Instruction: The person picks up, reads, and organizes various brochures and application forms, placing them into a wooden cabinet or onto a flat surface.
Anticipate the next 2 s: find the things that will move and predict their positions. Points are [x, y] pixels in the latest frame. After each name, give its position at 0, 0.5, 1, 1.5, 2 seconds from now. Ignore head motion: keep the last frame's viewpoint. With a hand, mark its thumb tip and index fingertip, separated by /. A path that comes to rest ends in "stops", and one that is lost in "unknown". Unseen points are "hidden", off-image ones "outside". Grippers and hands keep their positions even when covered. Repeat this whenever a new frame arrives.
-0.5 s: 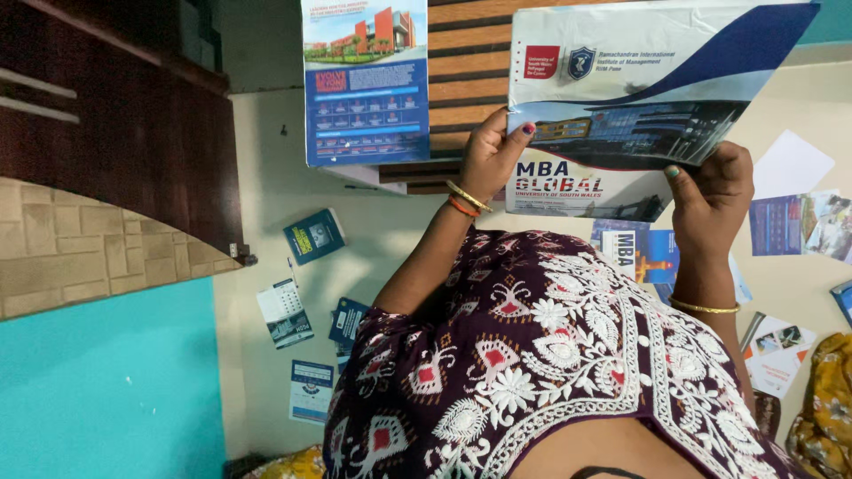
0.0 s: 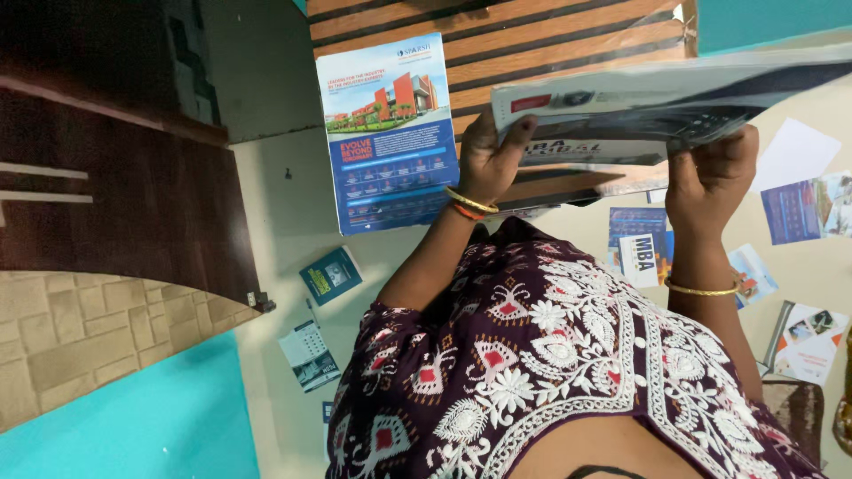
stack of white MBA Global brochures: [632, 117] [621, 110] [617, 99] [620, 93] [624, 97]
left hand: [529, 127]/[531, 115] [543, 150]/[536, 134] [569, 153]/[536, 117] [560, 162]/[548, 115] [558, 165]/[565, 132]
right hand: [673, 142]/[700, 135] [647, 151]/[653, 141] [682, 144]/[696, 129] [689, 138]/[703, 122] [687, 144]/[697, 129]

